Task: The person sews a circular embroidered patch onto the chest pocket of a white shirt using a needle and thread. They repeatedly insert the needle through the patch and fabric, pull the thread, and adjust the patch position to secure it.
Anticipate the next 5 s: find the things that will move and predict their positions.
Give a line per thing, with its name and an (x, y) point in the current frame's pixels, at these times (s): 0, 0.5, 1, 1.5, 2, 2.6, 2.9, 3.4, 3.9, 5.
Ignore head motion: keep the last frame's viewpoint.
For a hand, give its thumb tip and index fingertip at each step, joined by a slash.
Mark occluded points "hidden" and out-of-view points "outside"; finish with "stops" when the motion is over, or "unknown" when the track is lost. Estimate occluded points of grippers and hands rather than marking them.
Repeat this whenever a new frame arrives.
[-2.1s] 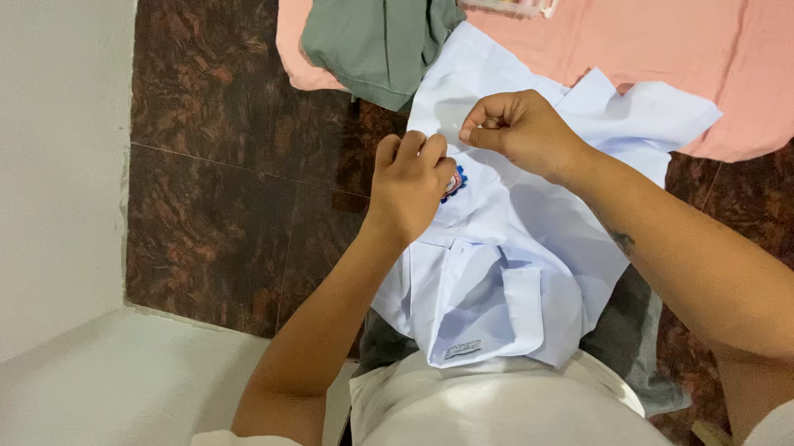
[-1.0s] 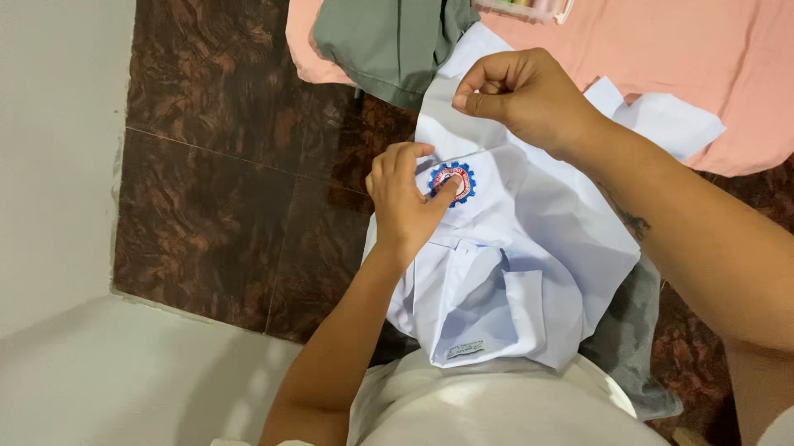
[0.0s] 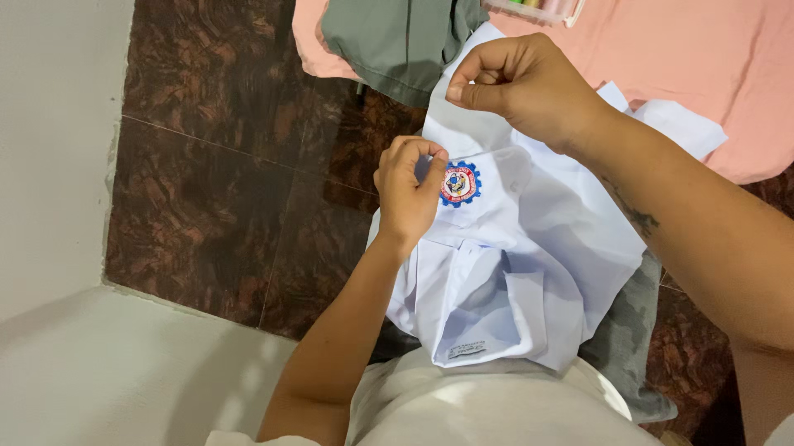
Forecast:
white button-up shirt: (519, 208) (519, 208) (519, 208) (513, 203) (509, 201) (508, 199) (515, 198) (529, 189) (527, 194) (512, 204)
round blue and red embroidered patch: (457, 183) (457, 183) (457, 183) (456, 179) (453, 181) (457, 179) (462, 175) (458, 173) (458, 182) (468, 198)
sewing needle with thread: (445, 95) (445, 99) (442, 95) (436, 79) (442, 45) (485, 20) (480, 88) (474, 176) (470, 241) hidden
left hand: (446, 153)/(441, 153) (455, 156)/(445, 158) (443, 159)/(441, 156) (457, 176)/(429, 145) (458, 181)/(433, 147) (459, 186)/(457, 163) (466, 198)/(462, 164) (429, 217)/(407, 172) (422, 220)/(412, 201) (423, 181)/(407, 170)
right hand: (451, 97)/(458, 101) (451, 103)/(456, 106) (448, 99)/(456, 100) (442, 81)/(448, 83) (453, 40)/(456, 46) (504, 22)/(506, 29) (534, 3)/(560, 16) (473, 217)/(483, 205) (470, 238)/(474, 232) (555, 265)/(567, 267)

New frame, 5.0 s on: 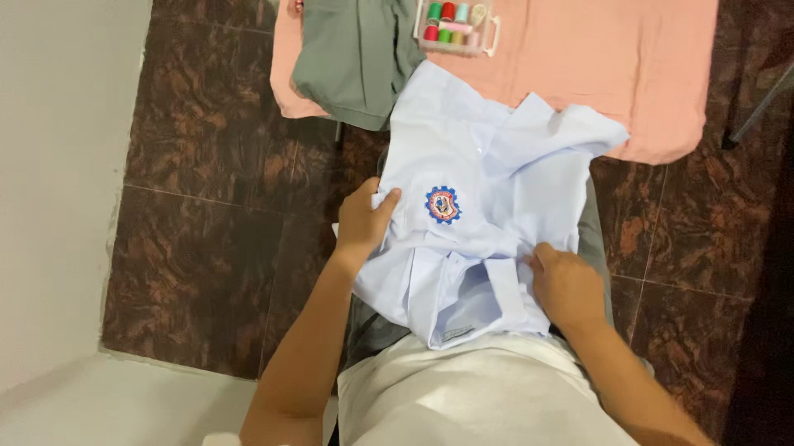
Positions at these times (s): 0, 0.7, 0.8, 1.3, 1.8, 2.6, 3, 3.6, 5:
white button-up shirt: (484, 208) (505, 214) (513, 217) (495, 223) (500, 214) (499, 208) stops
round blue and red embroidered patch: (443, 204) (424, 178) (444, 225) (453, 240) (454, 234) (447, 233) stops
left hand: (401, 193)/(387, 186) (345, 211)/(359, 203) (388, 251)/(365, 216) (461, 241)/(459, 216) (436, 206)/(441, 213) (429, 220)/(424, 218) (424, 209)/(418, 210) (417, 207)/(415, 192) (430, 237)/(419, 211)
right hand: (529, 260)/(541, 262) (636, 140)/(637, 136) (610, 189)/(612, 182) (596, 102)/(615, 77) (632, 75)/(630, 73) (454, 225)/(448, 232) (451, 226)/(447, 229) stops

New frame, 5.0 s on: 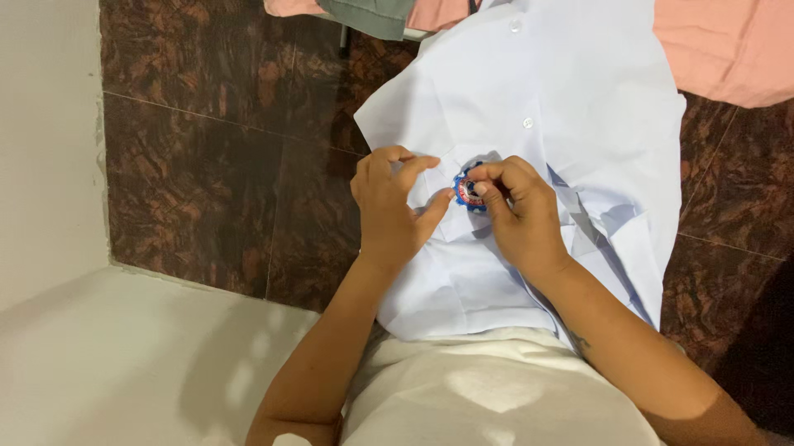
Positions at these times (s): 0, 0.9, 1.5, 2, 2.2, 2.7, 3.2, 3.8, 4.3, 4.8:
left hand: (450, 194)/(437, 163) (451, 197)/(453, 176) (451, 197)/(453, 178) (451, 197)/(454, 176) (452, 197)/(454, 178) (445, 183)/(445, 184) (441, 179)/(442, 172) (460, 177)/(443, 173) (456, 188)/(446, 170) (448, 153)/(442, 158)
right hand: (479, 184)/(473, 179) (471, 193)/(476, 193) (472, 190)/(476, 193) (471, 190)/(472, 193) (473, 188)/(471, 189) (480, 180)/(478, 181) (474, 175)/(466, 176) (481, 186)/(476, 179) (474, 191)/(476, 194) (471, 192)/(476, 195)

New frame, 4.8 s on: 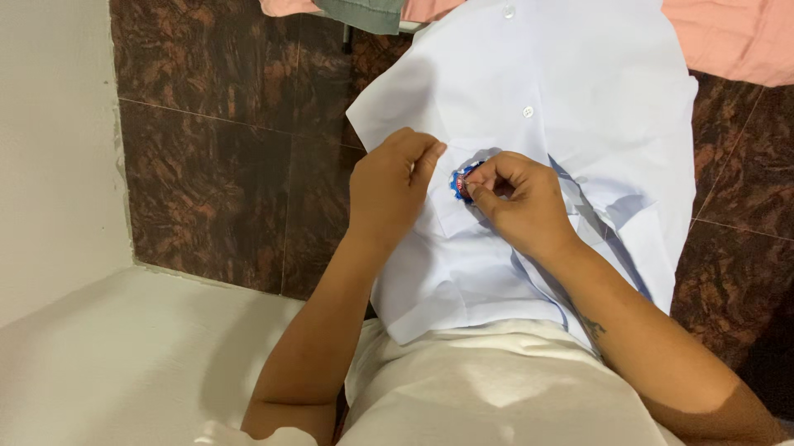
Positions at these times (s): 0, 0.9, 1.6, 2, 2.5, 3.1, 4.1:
left hand: (442, 146)/(437, 151) (454, 173)/(440, 161) (433, 169)/(437, 167) (444, 161)/(438, 165) (441, 161)/(434, 165) (442, 168)/(434, 172) (443, 156)/(438, 155)

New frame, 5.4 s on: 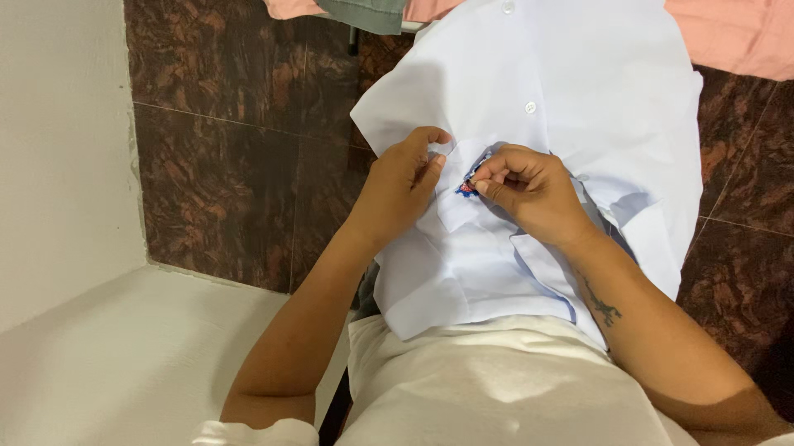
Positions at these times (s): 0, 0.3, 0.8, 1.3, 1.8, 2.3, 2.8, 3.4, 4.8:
left hand: (442, 160)/(446, 140) (443, 161)/(447, 141) (444, 161)/(447, 143) (445, 163)/(449, 142) (449, 185)/(442, 170) (445, 181)/(440, 181) (431, 187)/(432, 182) (441, 177)/(436, 175) (447, 175)/(443, 169)

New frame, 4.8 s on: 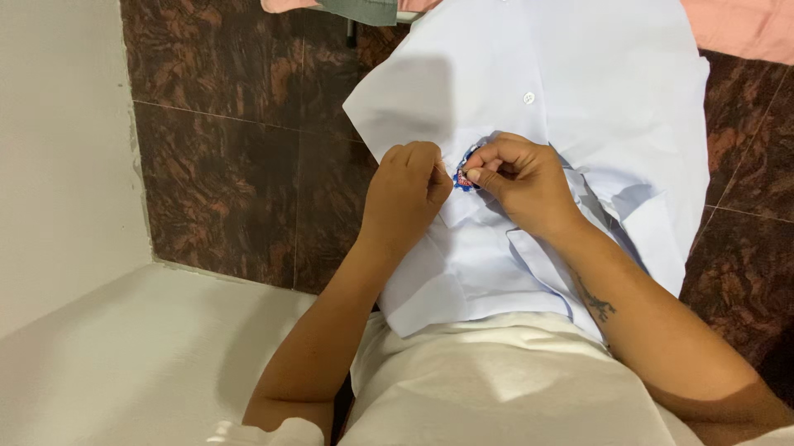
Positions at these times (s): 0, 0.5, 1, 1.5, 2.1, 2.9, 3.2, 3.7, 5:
white button-up shirt: (535, 141) (535, 142) (535, 141) (536, 141) (538, 142) (531, 139) (518, 152) stops
sewing needle with thread: (462, 171) (463, 173) (463, 173) (459, 170) (437, 164) (419, 141) (425, 132) (460, 77) (483, 107)
left hand: (441, 170)/(437, 165) (441, 168)/(436, 161) (443, 170)/(437, 165) (445, 172)/(436, 162) (421, 165)/(416, 153) (403, 134)/(402, 132) (407, 123)/(405, 122) (447, 167)/(444, 146) (468, 145)/(478, 120)
right hand: (470, 175)/(467, 174) (473, 176)/(470, 175) (473, 177)/(469, 173) (471, 173)/(468, 173) (471, 173)/(466, 173) (467, 167)/(462, 164) (454, 154)/(448, 132) (458, 104)/(459, 102) (485, 83)/(482, 85)

